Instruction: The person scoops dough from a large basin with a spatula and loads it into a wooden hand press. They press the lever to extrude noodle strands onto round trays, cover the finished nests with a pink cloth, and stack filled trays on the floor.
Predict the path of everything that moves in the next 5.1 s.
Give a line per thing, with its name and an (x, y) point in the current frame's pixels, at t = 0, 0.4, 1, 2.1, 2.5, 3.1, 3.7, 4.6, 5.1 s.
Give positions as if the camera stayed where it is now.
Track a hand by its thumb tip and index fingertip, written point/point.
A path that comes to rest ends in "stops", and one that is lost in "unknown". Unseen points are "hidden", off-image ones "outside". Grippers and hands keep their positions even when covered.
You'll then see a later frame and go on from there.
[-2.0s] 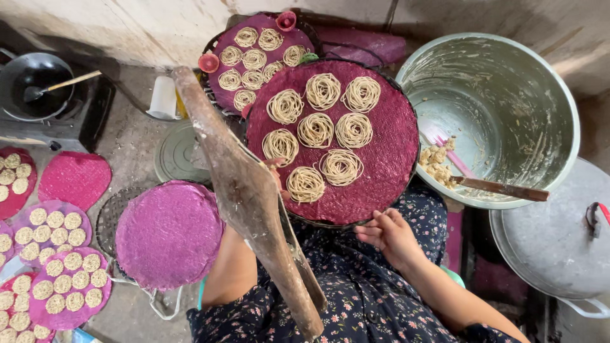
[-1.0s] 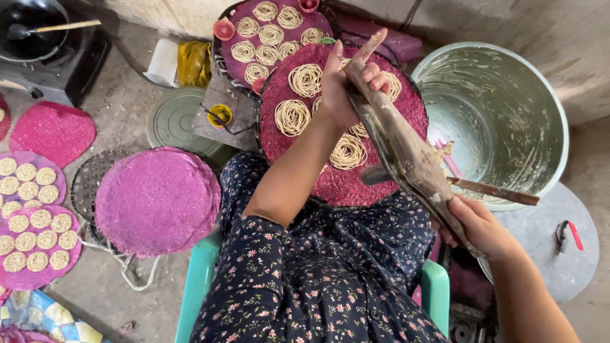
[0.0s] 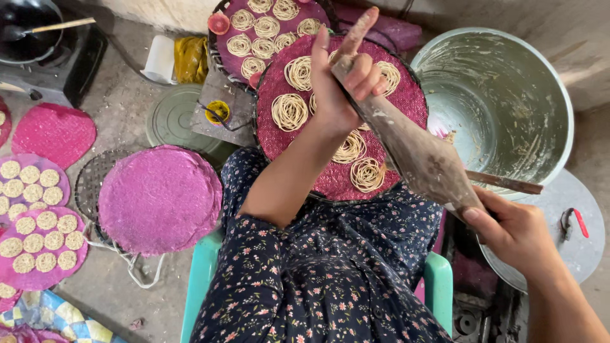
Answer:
wooden press handle with metal barrel: (404, 164) (391, 186) hidden (399, 142) (392, 179) (310, 130) (225, 129) (247, 121) (279, 109)
wooden press handle with white plunger: (426, 160) (410, 182) (407, 182) (428, 125) (440, 168) (434, 143) (350, 121) (362, 129) (353, 163)
long wooden spatula: (498, 181) (498, 181) (498, 181) (498, 181) (498, 181) (498, 181) (498, 181) (498, 181) (471, 179)
left hand: (320, 31)/(376, 12) (310, 65)/(362, 63) (388, 149)/(397, 157) (394, 141)/(381, 139) (374, 177)/(369, 171) (324, 140)/(349, 117) (267, 136)/(254, 105) (297, 131)/(281, 103) (316, 143)/(324, 109)
right hand: (470, 211)/(467, 187) (452, 230)/(449, 209) (444, 230)/(442, 211) (413, 117)/(448, 69) (421, 181)/(440, 135) (485, 176)/(499, 156) (346, 196)/(358, 175) (379, 199)/(364, 186) (419, 163)/(421, 156)

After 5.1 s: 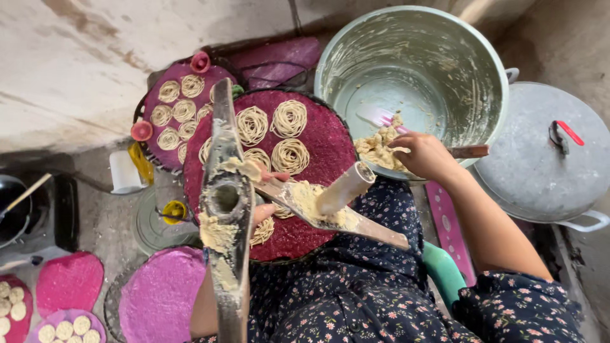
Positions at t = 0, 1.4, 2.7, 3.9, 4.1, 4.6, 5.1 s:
wooden press handle with metal barrel: (226, 198) (237, 186) (255, 185) (249, 194) (249, 196) (250, 197) (258, 196)
wooden press handle with white plunger: (322, 207) (330, 195) (339, 198) (333, 204) stops
long wooden spatula: (448, 152) (429, 153) (420, 164) (427, 160) (421, 167) (450, 154) (451, 151)
left hand: (279, 206)/(267, 174) (284, 198)/(275, 163) (299, 196)/(296, 169) (294, 201)/(290, 176) (292, 203)/(289, 178) (295, 205)/(291, 180) (283, 199)/(293, 175)
right hand: (394, 155)/(393, 147) (415, 163)/(422, 161) (406, 167)/(413, 171) (411, 163)/(417, 163) (420, 172)/(422, 174) (440, 159)/(440, 156) (452, 153)/(451, 157)

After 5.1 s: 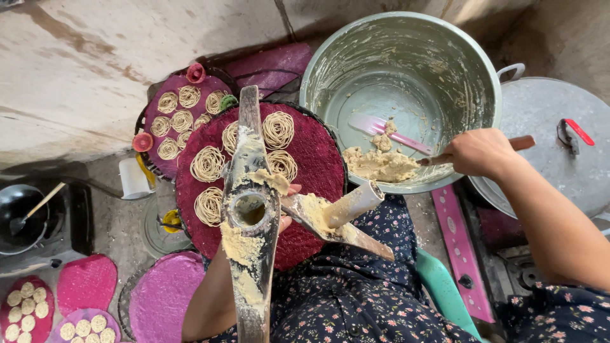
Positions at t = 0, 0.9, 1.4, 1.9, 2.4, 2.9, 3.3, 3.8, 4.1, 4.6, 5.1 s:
wooden press handle with metal barrel: (251, 209) (260, 194) (345, 150) (361, 133) (362, 118) (340, 117) (334, 119) (352, 122) (368, 127) (349, 122) (365, 129)
wooden press handle with white plunger: (326, 218) (327, 215) (362, 199) (380, 178) (382, 169) (371, 169) (368, 170) (379, 176) (387, 178) (378, 176) (387, 174)
long wooden spatula: (448, 157) (437, 165) (491, 114) (455, 109) (486, 62) (485, 76) (502, 61) (480, 75) (449, 85) (482, 70) (470, 82)
left hand: (274, 211)/(286, 186) (262, 187)/(283, 174) (346, 170)/(344, 150) (362, 140)/(353, 137) (357, 128)/(350, 121) (347, 123)/(348, 123) (343, 120)/(343, 107) (355, 130)/(353, 130) (365, 140)/(358, 137) (355, 128)/(353, 123) (360, 137)/(355, 133)
right hand: (452, 158)/(451, 162) (433, 169)/(430, 165) (513, 133)/(500, 104) (397, 140)/(387, 126) (459, 84)/(456, 69) (462, 97)/(473, 75) (482, 82)/(492, 58) (462, 98)/(460, 66) (389, 134)/(398, 123) (461, 89)/(469, 67) (418, 125)/(439, 109)

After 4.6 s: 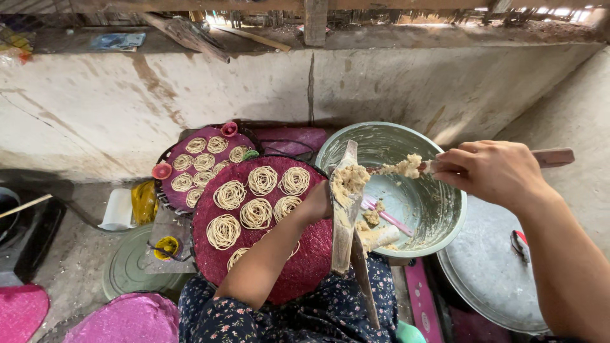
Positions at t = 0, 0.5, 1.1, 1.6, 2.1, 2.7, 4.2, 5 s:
wooden press handle with metal barrel: (346, 191) (358, 200) (348, 192) (358, 202) (362, 188) (360, 182) (299, 171) (280, 170)
wooden press handle with white plunger: (364, 243) (372, 243) (368, 243) (371, 252) (386, 244) (378, 229) (353, 230) (346, 183)
long wooden spatula: (453, 165) (447, 171) (458, 158) (427, 182) (388, 190) (415, 199) (427, 205) (415, 228)
left hand: (351, 196)/(348, 193) (353, 205)/(348, 202) (349, 196)/(348, 195) (355, 207)/(349, 204) (367, 195)/(359, 179) (358, 181)/(353, 176) (322, 191)/(331, 175) (306, 175)/(298, 151)
right hand: (438, 175)/(444, 162) (406, 193)/(421, 186) (438, 166)/(444, 155) (388, 200)/(381, 193) (399, 202)/(394, 196) (403, 201)/(411, 193) (427, 214)/(429, 205) (419, 240)/(420, 232)

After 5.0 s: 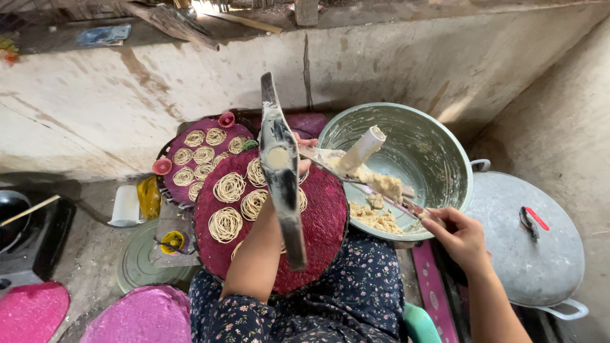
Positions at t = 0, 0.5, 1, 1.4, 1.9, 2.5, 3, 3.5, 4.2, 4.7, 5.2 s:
wooden press handle with metal barrel: (279, 159) (321, 193) (176, 198) (219, 212) (233, 276) (298, 237) (311, 227) (319, 219) (396, 251) (381, 239) (378, 235)
wooden press handle with white plunger: (348, 169) (339, 154) (276, 174) (334, 237) (397, 175) (384, 192) (350, 217) (360, 208) (451, 217) (417, 220) (423, 230)
long wooden spatula: (419, 212) (381, 204) (440, 210) (403, 225) stops
left hand: (307, 162)/(297, 138) (280, 172)/(319, 149) (223, 187)/(204, 168) (264, 222)/(248, 190) (248, 286)/(249, 218) (309, 251)/(309, 214) (321, 243)/(318, 220) (338, 246)/(331, 199) (361, 187)/(364, 122) (297, 150)/(318, 149) (277, 150)/(300, 162)
right hand: (425, 222)/(426, 214) (382, 215)/(388, 212) (420, 210)/(427, 206) (373, 242)/(337, 241) (379, 191)/(401, 143) (387, 214)/(376, 167) (356, 283)/(363, 201) (396, 270)/(359, 232) (534, 273)/(436, 265) (489, 280)/(429, 258) (506, 294)/(472, 262)

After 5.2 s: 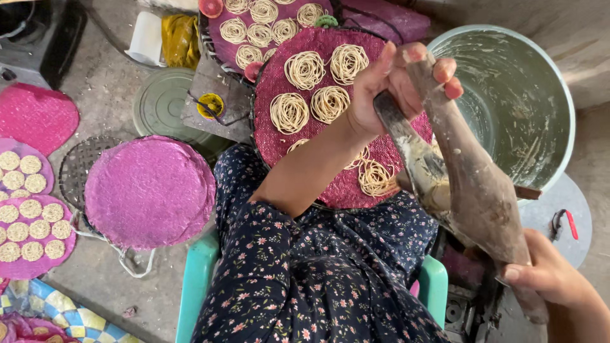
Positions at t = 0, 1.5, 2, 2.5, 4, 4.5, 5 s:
wooden press handle with metal barrel: (429, 181) (427, 166) (430, 141) (411, 138) (412, 153) (437, 129) (425, 119)
wooden press handle with white plunger: (481, 195) (467, 186) (483, 139) (449, 143) (444, 157) (472, 133) (468, 118)
left hand: (386, 41)/(412, 70) (372, 184)/(372, 161) outside (363, 4)/outside (399, 124)/(398, 138) (395, 23)/(420, 33) outside
right hand: (507, 273)/(483, 235) (471, 254)/(458, 221) (498, 202)/(459, 177) (478, 194)/(460, 187) (463, 216)/(458, 186) (485, 195)/(466, 177) (491, 175)/(449, 182)

